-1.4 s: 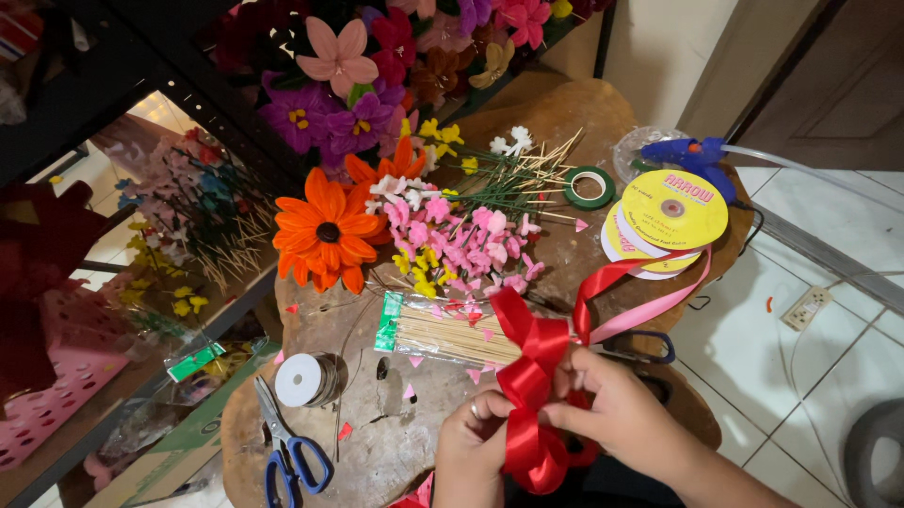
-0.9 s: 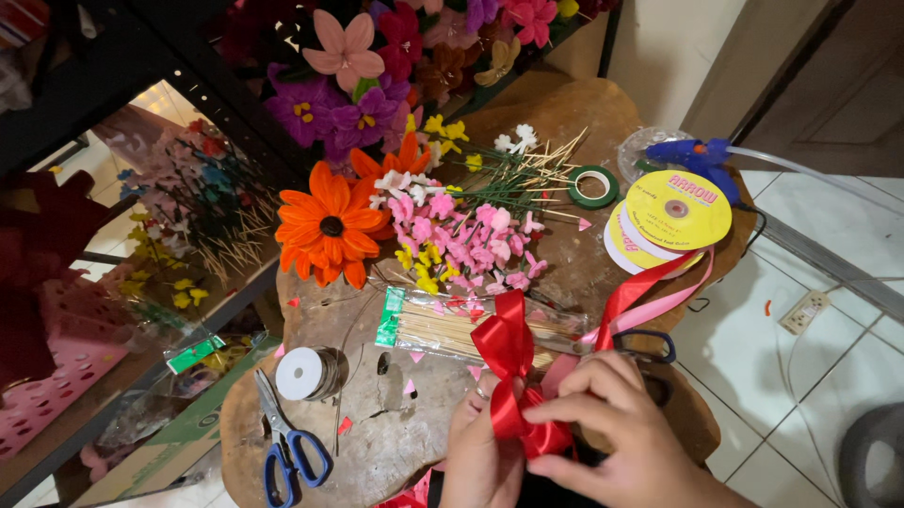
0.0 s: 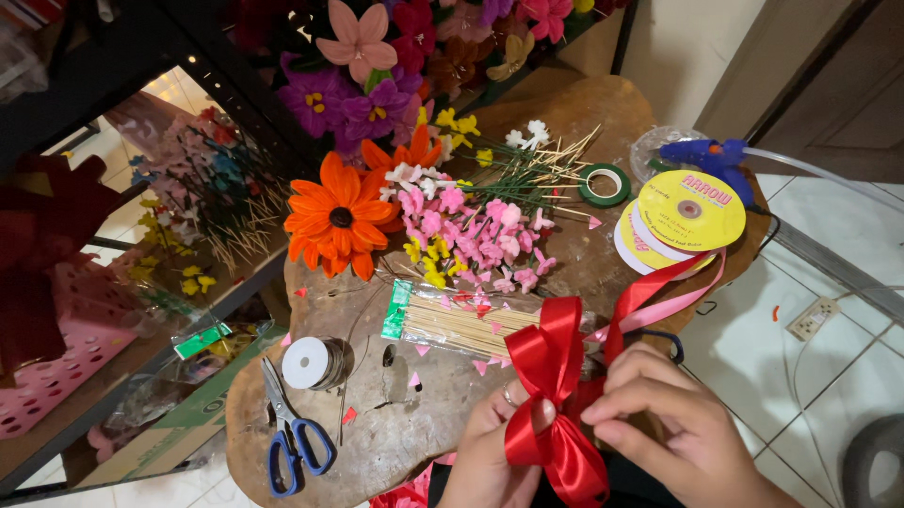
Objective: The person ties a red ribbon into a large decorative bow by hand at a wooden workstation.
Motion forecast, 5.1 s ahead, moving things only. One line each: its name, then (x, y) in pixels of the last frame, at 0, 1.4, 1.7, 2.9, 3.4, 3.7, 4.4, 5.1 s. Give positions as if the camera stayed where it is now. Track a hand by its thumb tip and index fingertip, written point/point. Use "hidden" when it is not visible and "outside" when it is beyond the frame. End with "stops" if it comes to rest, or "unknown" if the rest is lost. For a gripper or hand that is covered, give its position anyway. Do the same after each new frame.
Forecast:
red satin ribbon bow: (557, 402) (468, 452) (475, 445) (471, 405) (521, 372) (550, 370) (555, 367) (546, 368)
silver twist tie: hidden hidden hidden (529, 285) (556, 381) (569, 387) hidden hidden
left hand: (554, 407)/(565, 379) (473, 459)/(476, 437) (475, 455)/(480, 438) (473, 415)/(478, 401) (525, 382)/(520, 377) (551, 391)/(539, 383) (555, 393)/(545, 382) (543, 391)/(541, 380)
right hand: (599, 428)/(587, 419) (472, 306)/(472, 304) (416, 279)/(428, 273) (514, 263)/(513, 275) (593, 386)/(575, 375) (577, 402)/(579, 392) (575, 389)/(579, 380) (571, 387)/(565, 376)

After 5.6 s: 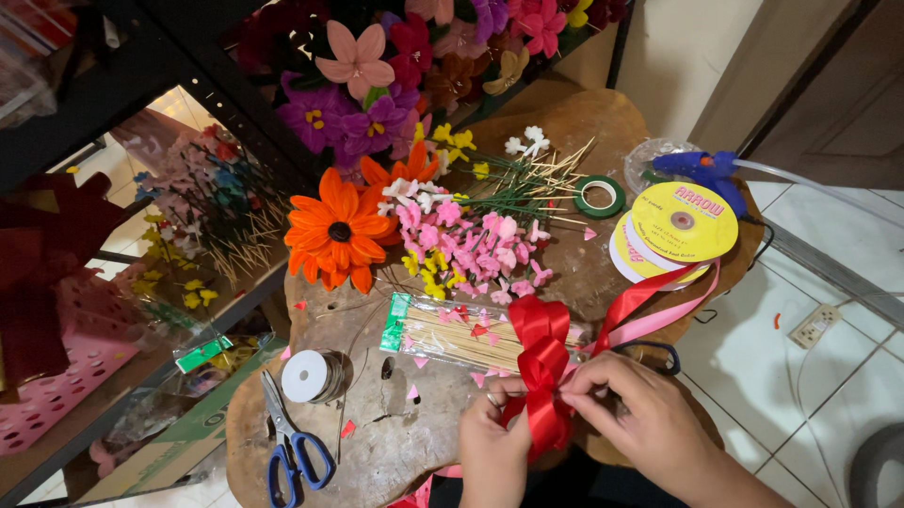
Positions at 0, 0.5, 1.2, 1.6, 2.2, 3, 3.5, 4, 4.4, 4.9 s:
red satin ribbon bow: (542, 378) (544, 376) (522, 381) (526, 383) (532, 384) (597, 417) (656, 441) (608, 396) (609, 401) (604, 402)
left hand: (547, 402)/(536, 386) (551, 395)/(539, 386) (526, 392)/(516, 378) (531, 399)/(526, 387) (536, 401)/(530, 387) (580, 434)/(579, 435) (601, 464)/(596, 461) (583, 431)/(575, 434) (589, 442)/(579, 436) (585, 435)/(573, 415)
right hand: (566, 400)/(577, 394) (577, 398)/(584, 386) (637, 373)/(614, 358) (564, 403)/(563, 399) (556, 400)/(563, 403) (592, 436)/(553, 398) (584, 434)/(564, 434) (608, 422)/(579, 399) (601, 442)/(590, 437) (599, 435)/(596, 421)

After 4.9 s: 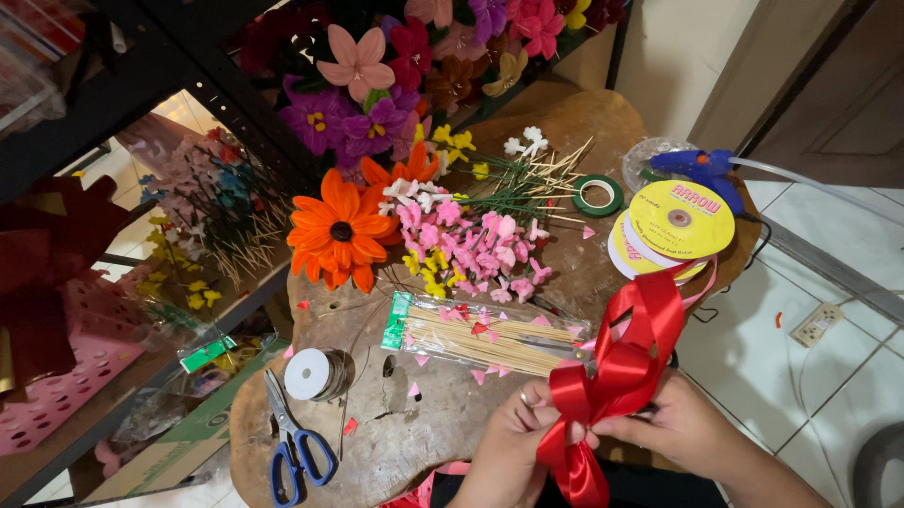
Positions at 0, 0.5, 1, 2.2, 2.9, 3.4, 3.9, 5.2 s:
red satin ribbon bow: (600, 395) (600, 401) (600, 400) (607, 403) (596, 402) (583, 402) (561, 411) (547, 415)
silver twist tie: hidden hidden (646, 453) (617, 461) (664, 466) (671, 469) (659, 470) (599, 407)
left hand: (582, 427)/(571, 408) (576, 424)/(573, 407) (580, 425)/(575, 402) (569, 422)/(554, 421) (558, 417)/(557, 410) (593, 417)/(581, 383) (574, 404)/(573, 376) (555, 419)/(559, 410)
right hand: (596, 427)/(593, 414) (596, 428)/(591, 403) (598, 420)/(591, 393) (597, 426)/(597, 429) (598, 415)/(595, 401) (588, 416)/(576, 405) (581, 408)/(589, 416) (639, 381)/(610, 390)

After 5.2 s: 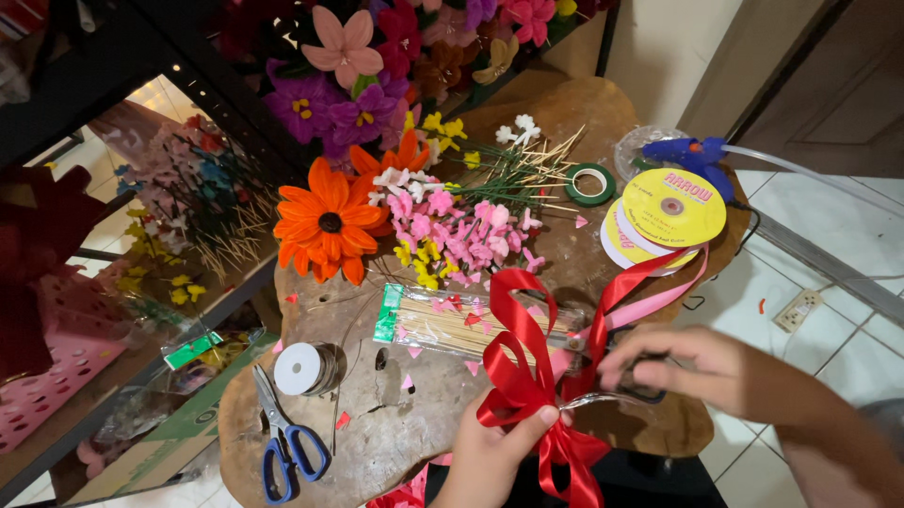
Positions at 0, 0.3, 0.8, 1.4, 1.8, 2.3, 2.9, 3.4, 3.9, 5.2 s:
red satin ribbon bow: (544, 406) (535, 408) (544, 414) (547, 416) (546, 409) (545, 415) (542, 419) (542, 416) (552, 411) (561, 415)
silver twist tie: (596, 398) (589, 403) (590, 415) (598, 417) (579, 419) (591, 426) (594, 420) (586, 420) hidden (595, 420)
left hand: (553, 411)/(556, 401) (546, 414)/(546, 394) (558, 432)/(564, 426) (565, 432)/(568, 429) (566, 428)/(559, 410) (575, 434)/(569, 419) (570, 441)/(557, 427) (566, 436)/(559, 414) (575, 437)/(565, 415) (584, 436)/(581, 416)
right hand: (637, 372)/(607, 381) (630, 387)/(621, 404) (618, 399)/(615, 417) (627, 372)/(614, 384) (583, 411)/(590, 412) (595, 404)/(609, 411) (608, 396)/(622, 408) (596, 426)/(568, 388) (580, 434)/(574, 417) (586, 428)/(594, 435)

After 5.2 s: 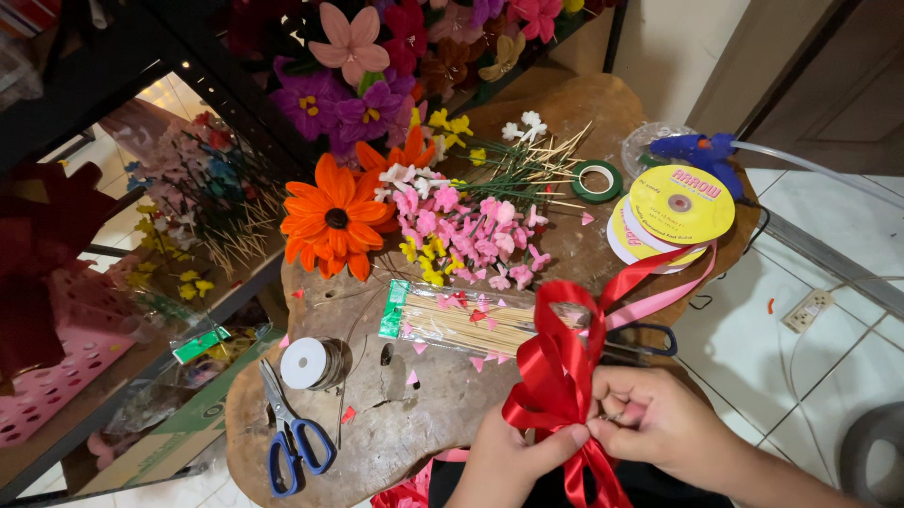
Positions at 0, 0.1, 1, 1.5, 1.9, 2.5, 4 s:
red satin ribbon bow: (565, 409) (565, 409) (546, 403) (557, 399) (556, 401) (572, 407) (560, 401)
silver twist tie: (599, 415) (602, 415) (621, 391) (627, 390) (595, 440) (615, 464) (601, 406)
left hand: (588, 430)/(586, 411) (585, 426)/(583, 405) (557, 406)/(566, 362) (565, 405)/(571, 373) (564, 406)/(572, 398) (583, 427)/(592, 407) (565, 406)/(567, 397)
right hand: (590, 423)/(599, 430) (588, 423)/(594, 429) (679, 366)/(661, 362) (582, 399)/(583, 400) (586, 421)/(575, 411) (612, 430)/(586, 421) (612, 420)/(613, 405)

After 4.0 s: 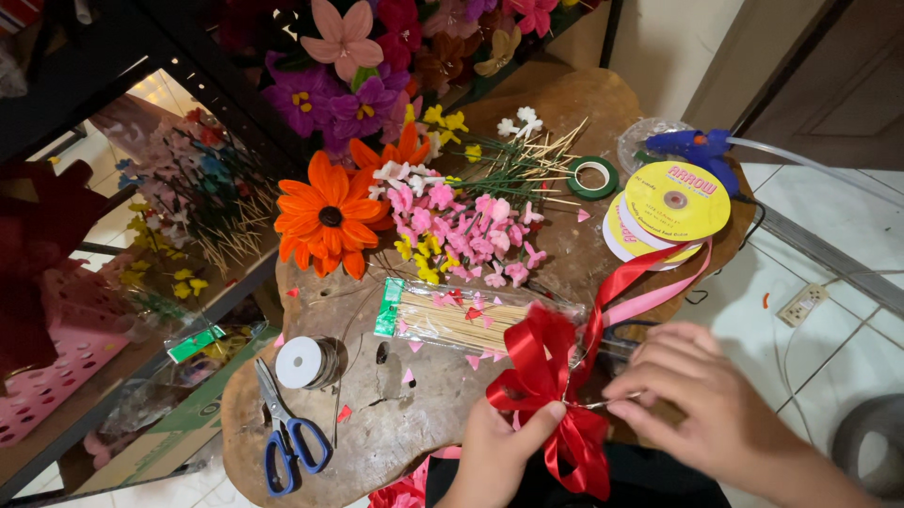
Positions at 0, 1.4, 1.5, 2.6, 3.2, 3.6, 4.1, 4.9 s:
red satin ribbon bow: (555, 398) (559, 416) (560, 416) (558, 402) (562, 399) (556, 407) (532, 398) (559, 403)
silver twist tie: (596, 404) (653, 451) (661, 427) hidden hidden (601, 442) (578, 355) (596, 365)
left hand: (561, 403)/(562, 394) (578, 438)/(570, 432) (582, 439)/(573, 406) (566, 413)/(571, 403) (568, 420)/(570, 417) (562, 421)/(562, 424) (537, 397)/(547, 364) (563, 405)/(562, 384)
right hand: (607, 417)/(609, 402) (591, 438)/(583, 432) (588, 439)/(586, 433) (576, 415)/(573, 409) (575, 413)/(569, 409) (593, 408)/(594, 420) (681, 341)/(687, 352) (583, 416)/(578, 406)

